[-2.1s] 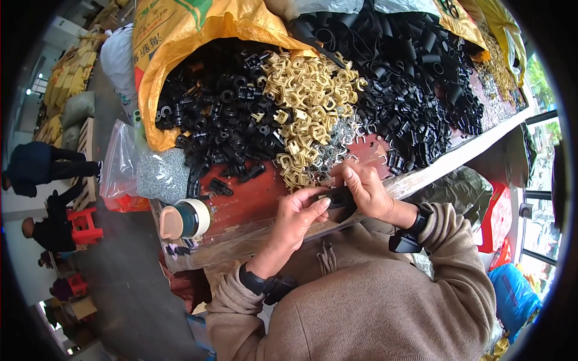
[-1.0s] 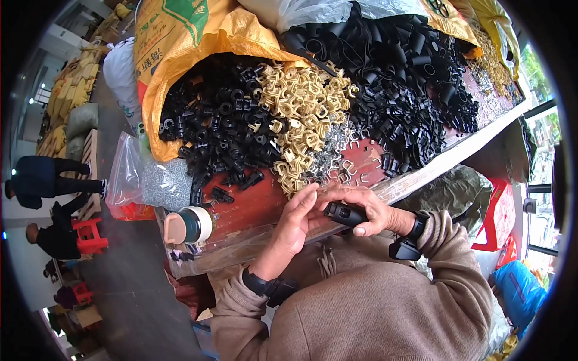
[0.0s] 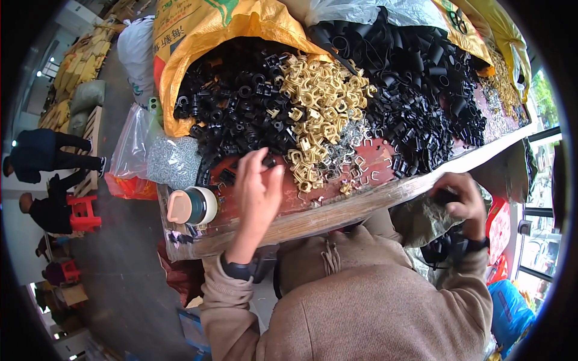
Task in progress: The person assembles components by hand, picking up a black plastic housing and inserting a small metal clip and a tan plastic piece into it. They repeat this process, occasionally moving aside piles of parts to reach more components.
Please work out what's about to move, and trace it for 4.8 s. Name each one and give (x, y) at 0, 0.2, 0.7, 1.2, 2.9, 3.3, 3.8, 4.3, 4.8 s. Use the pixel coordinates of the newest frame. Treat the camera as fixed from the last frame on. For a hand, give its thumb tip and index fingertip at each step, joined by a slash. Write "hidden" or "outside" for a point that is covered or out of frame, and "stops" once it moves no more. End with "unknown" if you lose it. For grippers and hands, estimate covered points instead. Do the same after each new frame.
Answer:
black plastic housing: (269, 162) (269, 163) (269, 173) (322, 199) (328, 178) (321, 178) (321, 179) (329, 187) (321, 178)
left hand: (286, 170)/(272, 152) (272, 175)/(262, 156) (263, 176)/(259, 166) (315, 185)/(329, 183) (343, 174)/(338, 172) (341, 171)/(339, 173) (339, 175)/(338, 178) (342, 184)/(334, 178) (338, 172)/(332, 171)
right hand: (448, 211)/(437, 194) (472, 211)/(481, 200) (378, 186)/(374, 180) (363, 185)/(360, 181) (346, 174)/(346, 177) (346, 178)/(348, 175) (344, 180)/(347, 179) (348, 176)/(346, 185) (341, 181)/(344, 179)

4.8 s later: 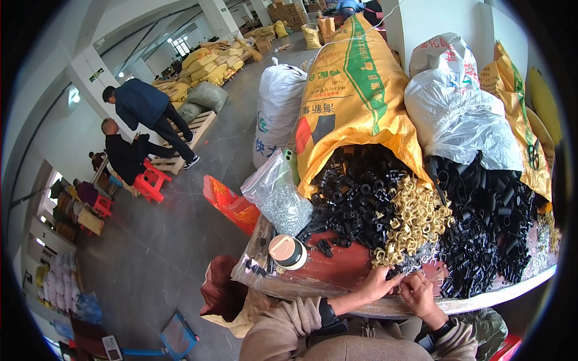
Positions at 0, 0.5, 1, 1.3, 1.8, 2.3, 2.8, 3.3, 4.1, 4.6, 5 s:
black plastic housing: (394, 274) (395, 273) (391, 270) (393, 275) (397, 273) (403, 282) (401, 279) (399, 287) (397, 284) stops
left hand: (404, 276)/(400, 274) (403, 278)/(401, 278) (400, 275)/(399, 274) (403, 280)/(402, 281) (400, 266)/(404, 271) (401, 277)/(406, 278) (392, 278)/(400, 275) (394, 293)/(400, 288) unknown
right hand: (404, 283)/(406, 283) (405, 281)/(406, 283) (408, 287)/(408, 288) (409, 290)/(409, 287) (405, 287)/(406, 284) (406, 289)/(408, 285) (404, 290)/(407, 287) (400, 298)/(404, 295) (434, 270)/(433, 267) (431, 277)/(431, 266) (422, 282)/(427, 281)

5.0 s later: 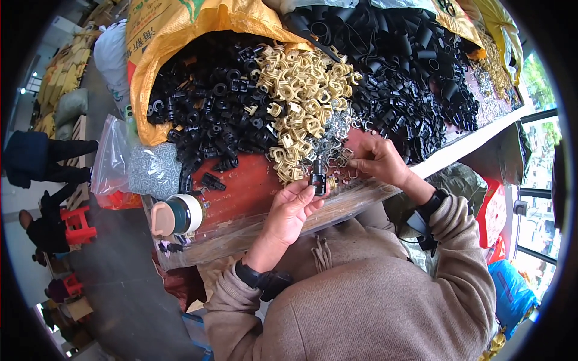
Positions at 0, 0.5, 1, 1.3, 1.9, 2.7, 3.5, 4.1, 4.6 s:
small U-shaped metal clip: (348, 163) (327, 169) (335, 178) hidden hidden hidden hidden hidden hidden
tan plastic piece: (332, 182) (332, 182) (332, 182) hidden hidden (335, 178) (335, 185) (328, 187) (323, 193)
right hand: (353, 164)/(359, 160) (329, 170)/(333, 179) (340, 176)/(342, 182) (335, 195)/(337, 188) (334, 198)/(337, 189) (340, 170)/(334, 178) (343, 179)/(342, 177) (336, 180)/(337, 180) (351, 173)/(357, 166)

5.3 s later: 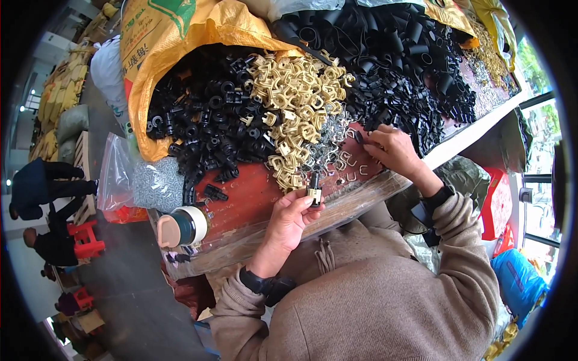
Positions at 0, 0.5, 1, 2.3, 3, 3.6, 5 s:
black plastic housing: (313, 190) (317, 189) (324, 185) (335, 202) (327, 189) (328, 200) hidden
tan plastic piece: (313, 195) (317, 194) (324, 191) hidden (325, 196) (327, 201) hidden
small black plastic lever: (360, 138) (350, 147) (334, 197) hidden hidden hidden hidden
black plastic tube sleeve: hidden hidden hidden hidden (369, 54) (357, 193) (361, 220)
left hand: (306, 198)/(314, 192) (310, 198)/(316, 190) (320, 197)/(322, 184) (331, 204)/(340, 200) (319, 195)/(320, 183) (328, 205)/(329, 193) (342, 210)/(337, 188)
right hand: (371, 146)/(373, 141) (354, 155)/(358, 154) (339, 205)/(339, 201) (342, 217)/(337, 195) (362, 61)/(368, 45) (362, 210)/(348, 184) (367, 254)/(328, 211)

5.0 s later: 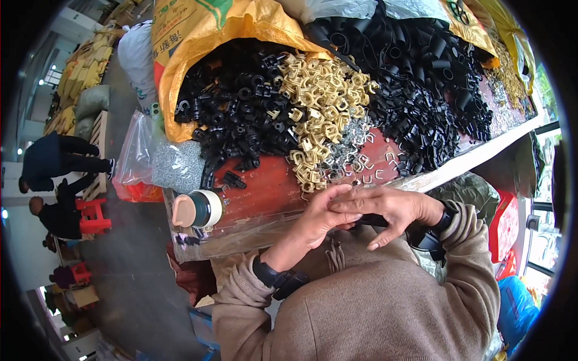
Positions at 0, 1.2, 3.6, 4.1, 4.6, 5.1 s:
black plastic housing: hidden (265, 176) (329, 186) (343, 195) (333, 186) (294, 194)
left hand: (354, 208)/(350, 188) (269, 184)/(263, 167) (329, 171)/(333, 171) (338, 182)/(348, 180) (336, 193)/(344, 185) (288, 198)/(296, 193)
right hand: (373, 252)/(341, 207) (400, 175)/(402, 174) (341, 180)/(346, 180) (347, 193)/(351, 192) (342, 199)/(343, 196) (380, 151)/(377, 142)

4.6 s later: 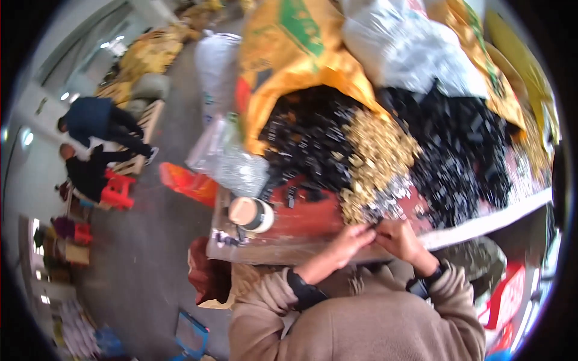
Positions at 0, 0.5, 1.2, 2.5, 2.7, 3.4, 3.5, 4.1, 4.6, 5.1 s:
black plastic housing: (372, 227) (339, 225) (346, 224) (365, 226) (369, 226) (368, 226) (369, 229) (371, 229) (375, 231) (373, 234)
small U-shaped metal clip: hidden hidden (401, 202) (380, 224) (382, 226) (379, 228) (377, 233) hidden hidden hidden
left hand: (373, 233)/(380, 228) (334, 228)/(340, 226) (338, 227)/(345, 225) unknown
right hand: (377, 238)/(378, 236) (414, 206)/(413, 198) (405, 201)/(403, 207) (384, 228)/(384, 227) (388, 224)/(384, 230) (384, 229)/(382, 235) (385, 228)/(383, 233) (376, 238)/(381, 236) (380, 244)/(382, 242) (373, 245)/(380, 239)

